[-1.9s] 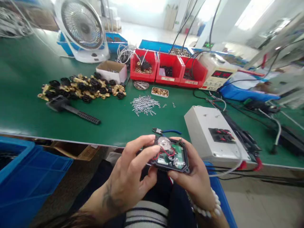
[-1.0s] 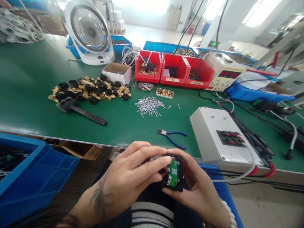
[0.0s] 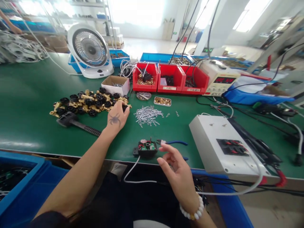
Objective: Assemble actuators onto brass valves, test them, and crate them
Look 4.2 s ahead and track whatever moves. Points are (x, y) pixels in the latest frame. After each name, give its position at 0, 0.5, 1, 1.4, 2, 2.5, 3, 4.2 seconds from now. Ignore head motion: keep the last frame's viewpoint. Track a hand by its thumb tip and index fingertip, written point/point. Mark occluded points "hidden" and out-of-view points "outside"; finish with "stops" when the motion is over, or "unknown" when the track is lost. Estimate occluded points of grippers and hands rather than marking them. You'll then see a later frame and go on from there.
brass valve with black mount: (124, 105) (152, 193) (157, 191) (160, 194) (149, 203) (144, 201) (143, 201) (154, 192)
left hand: (128, 108)/(126, 105) (149, 192)/(154, 171) (158, 188)/(160, 167) (157, 187)/(161, 171) (150, 183)/(145, 191) (142, 181)/(148, 178) (139, 178)/(143, 187) (136, 138)/(146, 129)
right hand: (159, 156)/(159, 146) (162, 191)/(150, 174) (160, 203)/(160, 174) (158, 202)/(163, 175) (153, 214)/(158, 179) (152, 201)/(158, 182) (152, 200)/(159, 184) (165, 202)/(160, 173)

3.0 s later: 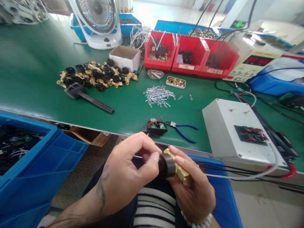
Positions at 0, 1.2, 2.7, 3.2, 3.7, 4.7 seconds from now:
black actuator with circuit board and cable: (156, 127) (157, 121) (173, 133) (173, 135) (156, 125) (159, 127)
brass valve with black mount: (171, 165) (178, 159) (179, 161) (177, 161) (159, 138) (159, 147)
small metal retaining clip: hidden hidden hidden hidden (168, 103) (167, 135)
left hand: (153, 151)/(157, 159) (151, 112)/(160, 106) (178, 165)/(166, 123) (179, 163)/(167, 128) (161, 142)/(153, 120) (165, 152)/(153, 119)
right hand: (162, 171)/(176, 157) (180, 174)/(174, 149) (219, 158)/(188, 129) (200, 124)/(174, 125) (168, 102)/(166, 103) (171, 134)/(172, 136)

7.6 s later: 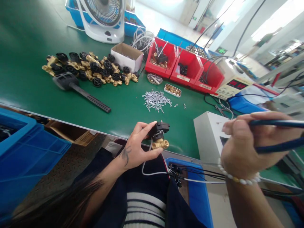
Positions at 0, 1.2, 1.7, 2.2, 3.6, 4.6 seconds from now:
blue-handled cutting pliers: (280, 134) (240, 132) (183, 136) hidden (256, 131) (201, 132)
left hand: (160, 149)/(158, 122) (161, 149)/(160, 123) (162, 149)/(161, 123) (162, 149)/(162, 123) stops
right hand: (222, 124)/(227, 115) (192, 130)/(190, 120) (194, 134)/(190, 132) unknown

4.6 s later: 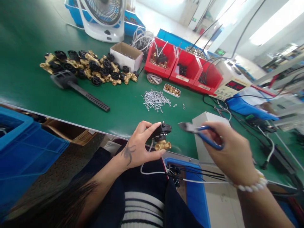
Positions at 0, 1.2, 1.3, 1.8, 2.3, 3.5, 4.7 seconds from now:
blue-handled cutting pliers: (199, 132) (173, 144) (200, 136) (212, 144) (180, 142) hidden (181, 143)
left hand: (162, 149)/(162, 123) (164, 148)/(158, 137) (164, 149)/(158, 138) (164, 149)/(158, 137) (163, 149)/(158, 138) (164, 150)/(157, 140) (164, 150)/(158, 141)
right hand: (199, 133)/(195, 130) (170, 144)/(165, 133) (184, 135)/(181, 128) (203, 136)/(198, 133) (197, 140)/(189, 137) unknown

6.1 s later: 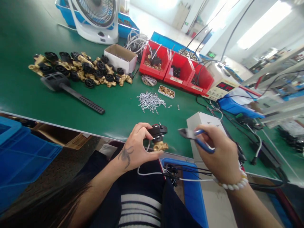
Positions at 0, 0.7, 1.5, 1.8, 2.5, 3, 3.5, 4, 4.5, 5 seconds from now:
black actuator with circuit board and cable: (158, 130) (158, 130) (157, 130) (158, 130) (175, 142) (185, 140) (177, 140) (175, 145) (180, 156) (183, 165)
brass valve with black mount: (160, 146) (160, 146) (160, 145) (160, 146) (175, 163) (183, 163) (180, 165) (177, 171) (180, 185) (180, 183)
blue-handled cutting pliers: (197, 136) (203, 138) (170, 142) (170, 141) hidden hidden hidden (190, 139) stops
small metal retaining clip: (160, 137) (160, 136) hidden hidden hidden (180, 151) (176, 153) (173, 159) hidden hidden
left hand: (159, 150)/(152, 141) (159, 150)/(151, 141) (159, 150)/(150, 141) (159, 150)/(152, 141) (175, 162)/(176, 154) (185, 165)/(180, 135) (174, 140)/(170, 133) (171, 138)/(174, 136) (189, 171)/(176, 143) (194, 186)/(179, 146)
right hand: (194, 137)/(187, 134) (193, 138)/(187, 134) (189, 142)/(181, 140) (183, 143)/(176, 139) (183, 149)/(177, 129) (191, 151)/(184, 132) (184, 149)/(177, 134) (205, 120)/(205, 119) (207, 117)/(208, 121) (211, 115)/(210, 122)

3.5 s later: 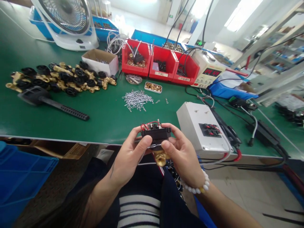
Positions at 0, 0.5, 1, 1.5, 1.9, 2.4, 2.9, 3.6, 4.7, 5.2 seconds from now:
black actuator with circuit board and cable: (156, 133) (153, 138) (154, 148) (157, 157) (157, 158) (153, 145) (150, 138) (150, 138) (147, 135) (147, 137)
brass valve with black mount: (161, 157) (155, 164) (153, 178) (154, 175) (155, 174) (156, 172) (156, 164) (156, 165) (144, 162) (142, 165)
small metal retaining clip: (156, 146) (151, 152) hidden hidden hidden hidden (150, 151) (149, 151) hidden hidden
left hand: (150, 134)/(151, 127) (144, 132)/(154, 130) (159, 161)/(153, 136) (167, 176)/(153, 139) (168, 176)/(154, 139) (155, 149)/(153, 134) (146, 134)/(155, 132) (144, 133)/(154, 136) (131, 130)/(146, 128) (133, 132)/(149, 137)
right hand: (159, 140)/(158, 127) (191, 109)/(192, 108) (193, 106)/(194, 109) (196, 103)/(197, 110) (194, 101)/(196, 110) (195, 101)/(196, 110) (195, 100)/(197, 110) (195, 100)/(196, 110) (199, 100)/(196, 109) (197, 101)/(196, 109)

